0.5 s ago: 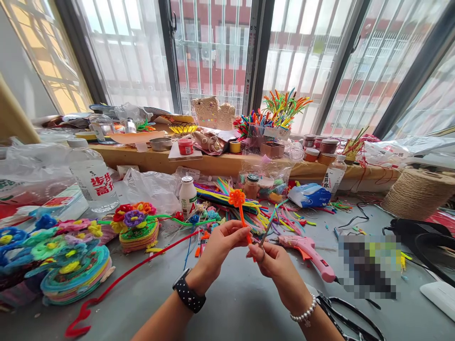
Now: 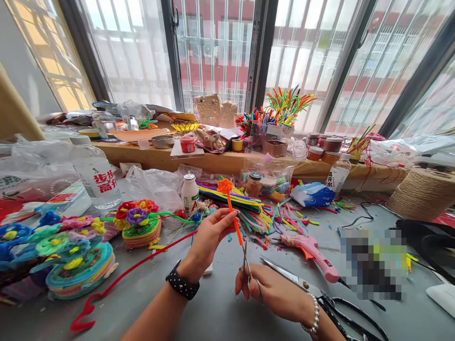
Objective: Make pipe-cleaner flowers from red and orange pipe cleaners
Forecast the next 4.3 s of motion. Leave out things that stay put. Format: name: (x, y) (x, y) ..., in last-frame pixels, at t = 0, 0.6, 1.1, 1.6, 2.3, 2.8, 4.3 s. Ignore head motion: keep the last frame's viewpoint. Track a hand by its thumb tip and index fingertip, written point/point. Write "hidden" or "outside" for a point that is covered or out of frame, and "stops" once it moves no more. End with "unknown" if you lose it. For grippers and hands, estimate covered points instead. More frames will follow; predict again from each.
left hand: (236, 215)/(237, 214) (237, 216)/(237, 214) (230, 211)/(230, 207) (237, 214)/(238, 211) (238, 217)/(239, 212) (232, 213)/(233, 208) (235, 215)/(236, 212)
right hand: (250, 277)/(237, 296) (243, 280)/(243, 306) (236, 273)/(245, 302) (250, 277)/(240, 304) (252, 282)/(242, 309) (240, 275)/(241, 304) (240, 274)/(249, 296)

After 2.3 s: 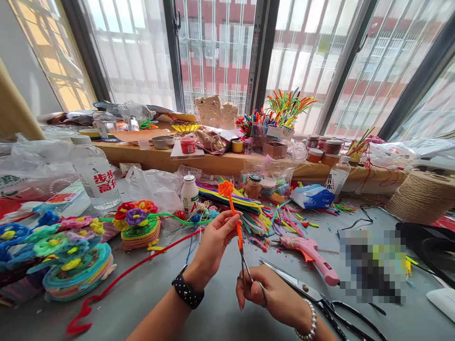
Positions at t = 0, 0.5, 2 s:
right hand: (253, 284)/(242, 312) (240, 277)/(241, 307) (240, 277)/(249, 300)

